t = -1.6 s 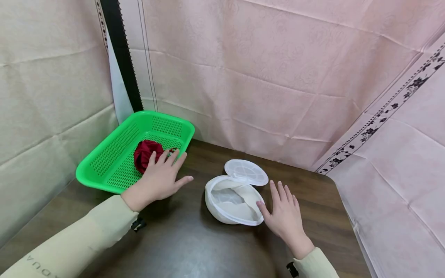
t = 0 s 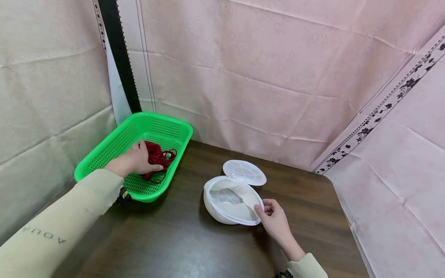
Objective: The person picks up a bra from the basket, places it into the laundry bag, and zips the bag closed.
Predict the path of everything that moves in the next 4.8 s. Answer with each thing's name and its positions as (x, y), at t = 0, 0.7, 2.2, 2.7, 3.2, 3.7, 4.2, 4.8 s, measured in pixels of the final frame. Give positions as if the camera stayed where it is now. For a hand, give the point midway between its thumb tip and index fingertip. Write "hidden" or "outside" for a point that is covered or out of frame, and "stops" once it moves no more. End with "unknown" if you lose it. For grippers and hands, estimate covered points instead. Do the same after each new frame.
red bra: (154, 158) (163, 160) (164, 154) (177, 145) (207, 153) (223, 173) (232, 196) (225, 192)
white mesh laundry bag: (233, 198) (233, 198) (232, 197) (228, 196) (224, 194) stops
left hand: (152, 153) (159, 163) (158, 156) (169, 145) (198, 153) (214, 171) (225, 192) (214, 192)
right hand: (257, 204) (258, 207) (257, 202) (254, 198) (250, 194) stops

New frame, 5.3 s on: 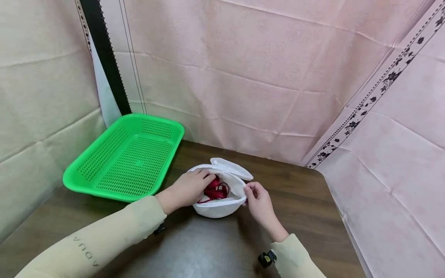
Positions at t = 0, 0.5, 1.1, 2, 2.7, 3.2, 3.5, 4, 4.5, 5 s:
left hand: (209, 184) (204, 175) (197, 174) (196, 165) (199, 174) (203, 166) (204, 173) (205, 170) (206, 165) (206, 170)
right hand: (242, 189) (243, 190) (246, 188) (256, 182) (255, 183) (254, 184) stops

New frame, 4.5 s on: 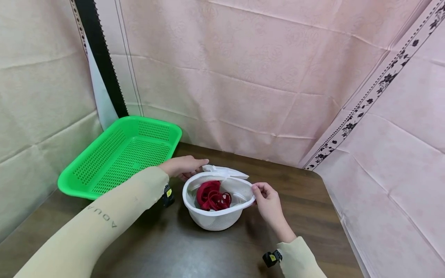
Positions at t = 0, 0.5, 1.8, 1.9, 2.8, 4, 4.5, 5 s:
white mesh laundry bag: (216, 200) (216, 200) (215, 198) (214, 198) (215, 199) (205, 209) stops
left hand: (204, 167) (204, 173) (202, 156) (202, 156) (201, 164) (191, 180) (197, 180) (201, 182)

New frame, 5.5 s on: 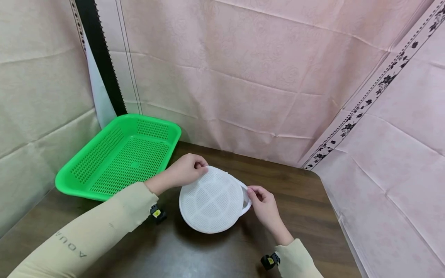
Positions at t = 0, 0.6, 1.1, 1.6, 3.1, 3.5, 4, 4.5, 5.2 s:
white mesh laundry bag: (213, 200) (217, 201) (216, 203) (215, 205) (214, 215) stops
left hand: (206, 170) (206, 173) (205, 173) (208, 177) (217, 186) (217, 186) (218, 187) (215, 186) (220, 185)
right hand: (245, 190) (246, 189) (242, 191) (241, 194) (229, 180) (230, 182) (230, 185) stops

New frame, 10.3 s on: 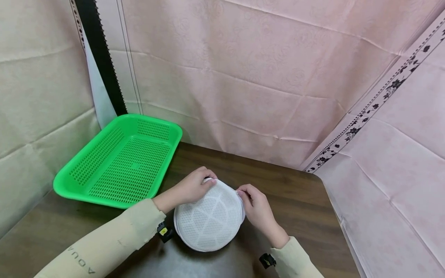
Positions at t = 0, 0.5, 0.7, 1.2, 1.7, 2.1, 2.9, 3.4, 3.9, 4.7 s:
white mesh laundry bag: (209, 215) (209, 213) (209, 213) (208, 210) (207, 211) (208, 212) (207, 212) (206, 210) (206, 208) (205, 207)
left hand: (215, 182) (213, 180) (213, 179) (210, 177) (221, 176) (231, 188) (225, 187) (224, 184) (222, 180) (219, 178)

